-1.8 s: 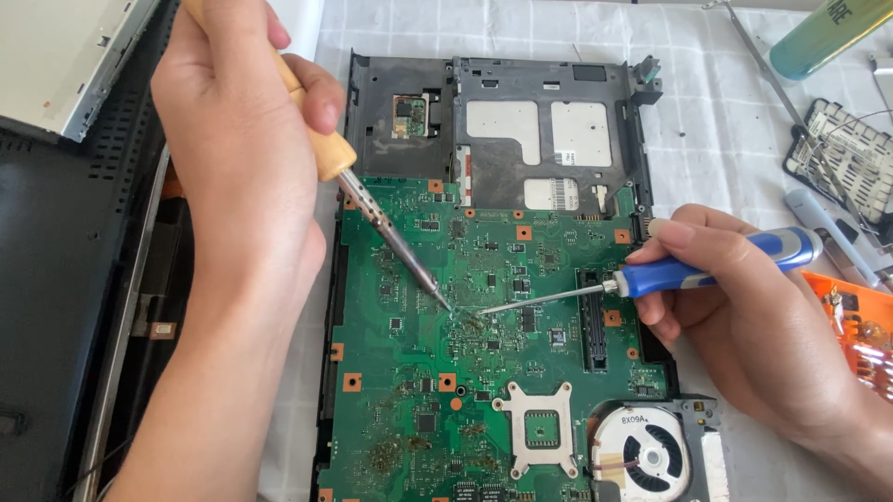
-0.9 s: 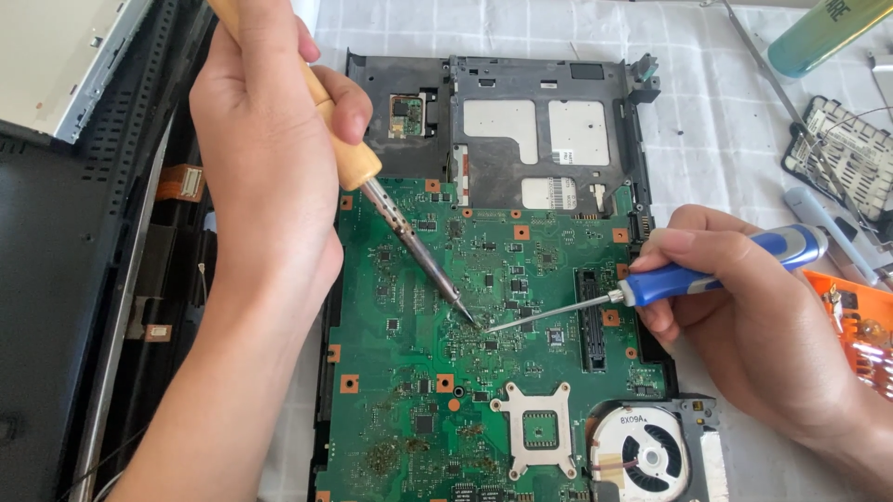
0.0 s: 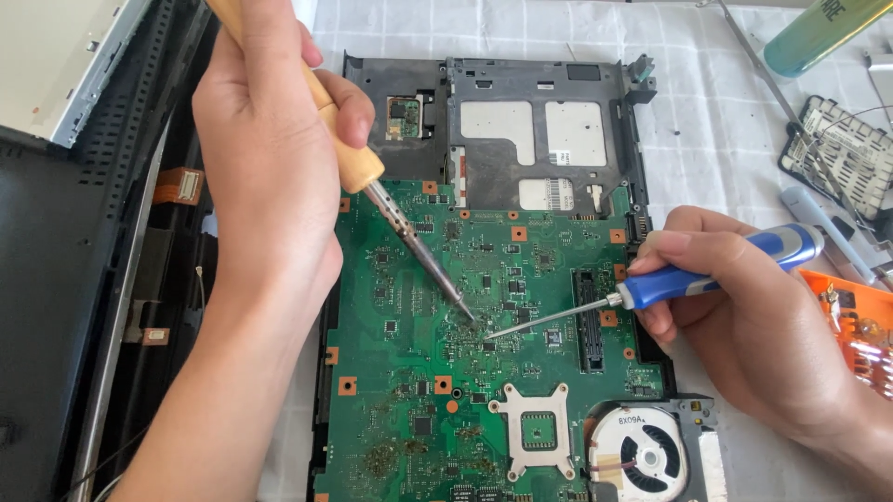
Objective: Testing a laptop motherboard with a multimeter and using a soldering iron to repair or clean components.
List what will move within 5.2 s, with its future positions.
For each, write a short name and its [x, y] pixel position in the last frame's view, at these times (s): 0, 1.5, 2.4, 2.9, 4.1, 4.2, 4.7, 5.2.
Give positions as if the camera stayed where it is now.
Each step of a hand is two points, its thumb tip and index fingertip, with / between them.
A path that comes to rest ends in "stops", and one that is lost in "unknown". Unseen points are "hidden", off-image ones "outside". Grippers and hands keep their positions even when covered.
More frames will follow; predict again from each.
wooden-handled soldering iron: [360, 169] [351, 165] [351, 165] [340, 161] [372, 158] [363, 147] [363, 144] [344, 148]
blue and grey screwdriver: [647, 290] [646, 289] [648, 290] [647, 286] [679, 219] [680, 221] [672, 219] [664, 227]
left hand: outside/[309, 71] outside/[290, 66] outside/[290, 68] outside/[277, 53] outside/[315, 40] outside/[302, 32] outside/[291, 27] outside/[276, 16]
right hand: [664, 236]/[655, 284] [663, 233]/[652, 283] [663, 235]/[652, 285] [663, 230]/[652, 282] [703, 176]/[695, 225] [703, 178]/[695, 227] [701, 173]/[675, 220] [689, 258]/[682, 220]

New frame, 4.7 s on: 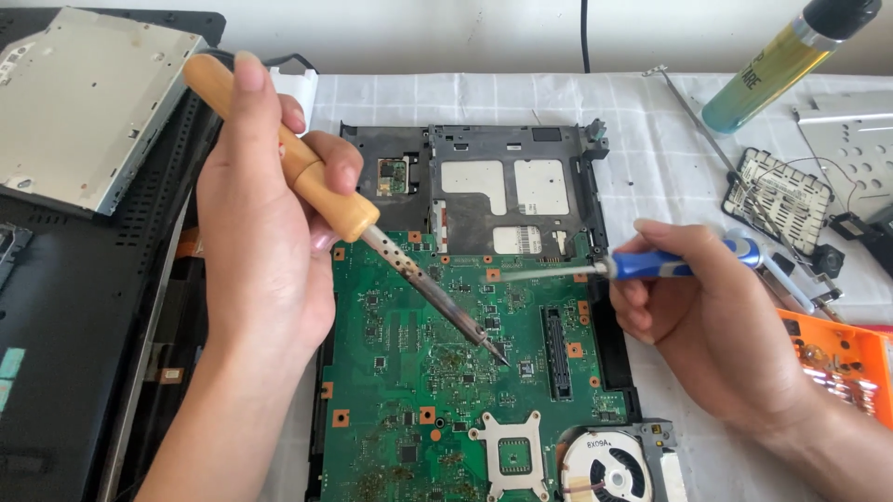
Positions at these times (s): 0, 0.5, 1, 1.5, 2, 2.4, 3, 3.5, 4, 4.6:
wooden-handled soldering iron: [354, 218] [339, 225] [350, 245] [288, 309] [317, 315] [343, 305] [358, 306] stops
blue and grey screwdriver: [627, 266] [621, 273] [584, 325] [574, 262] [554, 342] [591, 349] [572, 346] stops
left hand: [239, 72]/[298, 130] [216, 80]/[287, 128] [240, 93]/[307, 151] [206, 130]/[280, 214] [242, 164]/[300, 228] [236, 177]/[321, 213] [280, 178]/[333, 216] [280, 184]/[340, 223] [283, 179]/[340, 223] [281, 176]/[337, 218]
right hand: [647, 227]/[629, 268] [643, 301]/[638, 267] [607, 374]/[597, 326] [618, 256]/[623, 257] [573, 265]/[559, 296] [596, 278]/[601, 312] [580, 271]/[583, 305] stops

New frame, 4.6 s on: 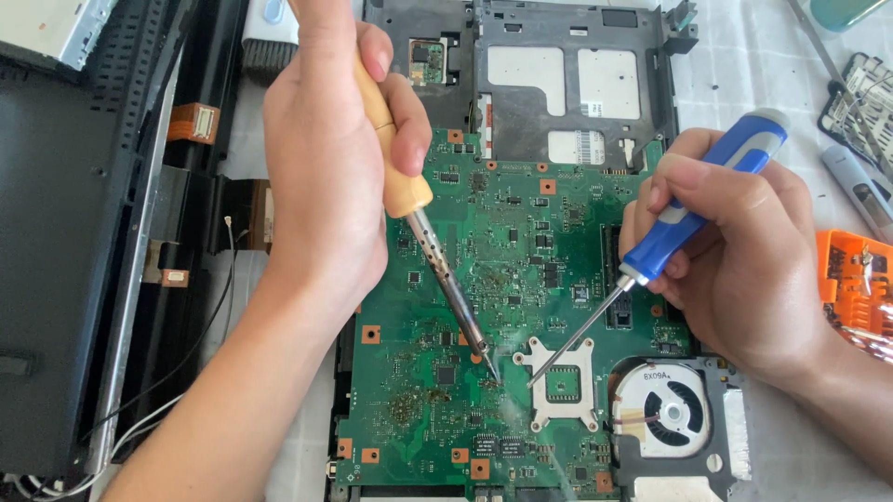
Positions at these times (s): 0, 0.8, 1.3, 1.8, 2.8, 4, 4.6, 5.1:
wooden-handled soldering iron: [406, 195] [410, 196] [406, 193] [420, 209] [411, 200] stops
blue and grey screwdriver: [646, 261] [651, 253] [627, 254] [635, 263] stops
left hand: outside/[379, 83] outside/[389, 86] outside/[378, 82] outside/[406, 85] outside/[380, 87] outside/[384, 86] outside/[385, 90] outside/[373, 84]
right hand: [674, 168]/[665, 213] [675, 169]/[668, 213] [690, 153]/[650, 205] [695, 155]/[661, 215] [689, 166]/[664, 223] stops

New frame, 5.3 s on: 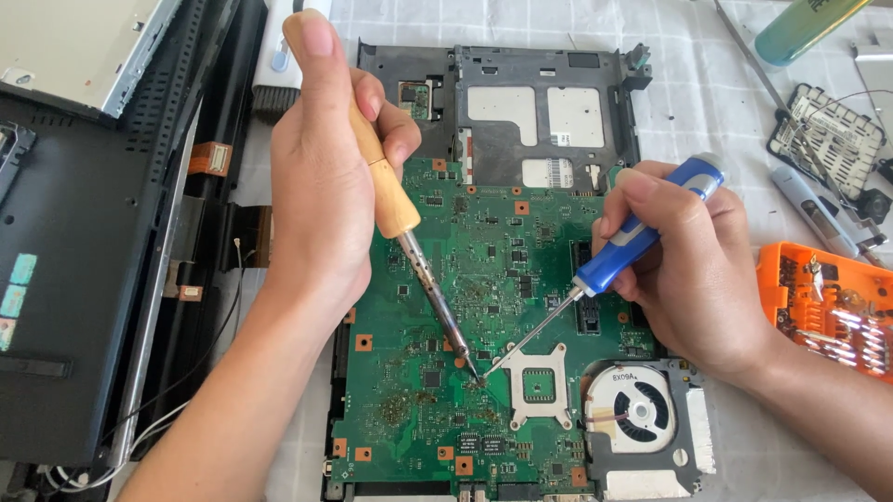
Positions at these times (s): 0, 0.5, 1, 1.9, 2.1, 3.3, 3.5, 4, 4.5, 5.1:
wooden-handled soldering iron: [398, 218] [391, 217] [393, 216] [420, 236] [422, 236] [418, 243] [419, 247] [423, 253] [428, 255] [429, 264]
blue and grey screwdriver: [599, 271] [599, 270] [598, 270] [610, 284] stops
left hand: [310, 37]/[369, 127] [310, 30]/[365, 122] [309, 35]/[366, 121] [347, 41]/[403, 128] [354, 51]/[432, 102] [348, 61]/[391, 103] [345, 61]/[393, 102] [347, 59]/[395, 103] [353, 60]/[396, 106] [341, 69]/[392, 104]
right hand: [632, 183]/[616, 233] [634, 184]/[615, 231] [633, 184]/[613, 232] [629, 191]/[621, 247] [630, 192]/[622, 249] [618, 198]/[607, 259] stops

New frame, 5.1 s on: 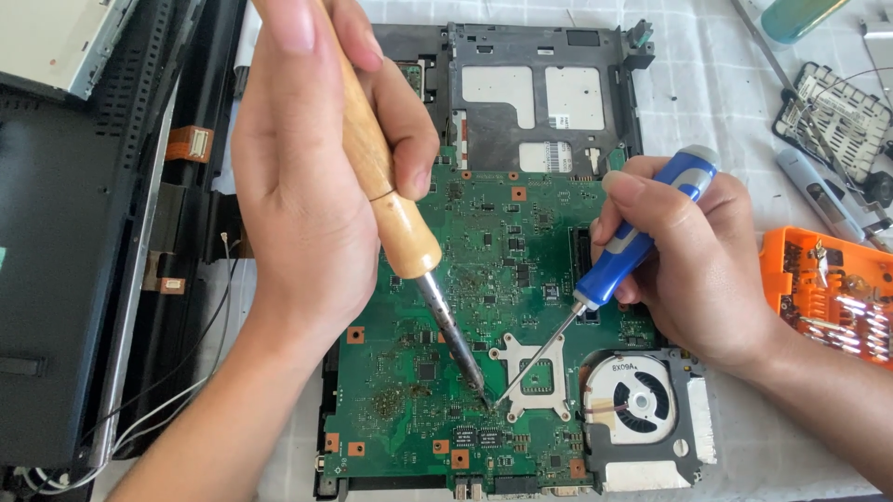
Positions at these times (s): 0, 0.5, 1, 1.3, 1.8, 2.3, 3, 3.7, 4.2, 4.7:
wooden-handled soldering iron: [412, 252] [408, 255] [415, 258] [422, 258] [428, 260] [428, 257] [429, 254] [414, 246] stops
left hand: [303, 34]/[369, 79] [262, 23]/[362, 73] [280, 25]/[375, 78] [287, 27]/[380, 83] [312, 30]/[390, 89] [328, 31]/[390, 84] [332, 31]/[389, 86] [311, 19]/[380, 83] [309, 16]/[374, 83] [317, 24]/[382, 85]

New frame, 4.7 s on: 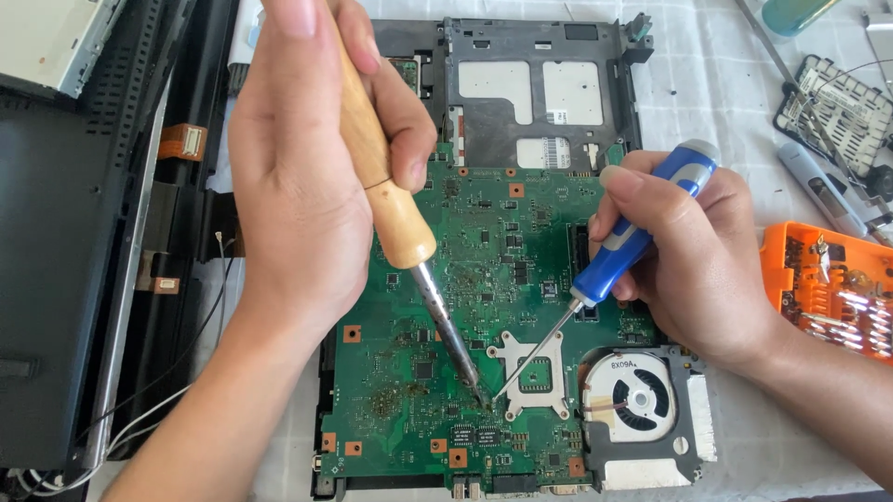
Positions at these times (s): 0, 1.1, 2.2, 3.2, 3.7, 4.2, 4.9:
wooden-handled soldering iron: [407, 244] [382, 232] [415, 246] [402, 239] stops
left hand: [297, 15]/[369, 79] outside/[327, 64] [325, 25]/[377, 85] [283, 9]/[358, 75] [289, 16]/[364, 78] [284, 14]/[358, 70] [276, 12]/[350, 70]
right hand: [617, 173]/[605, 238] [599, 182]/[595, 246] [608, 176]/[599, 244] [610, 174]/[596, 242] [607, 180]/[595, 243] [609, 179]/[599, 244] [617, 175]/[606, 239]

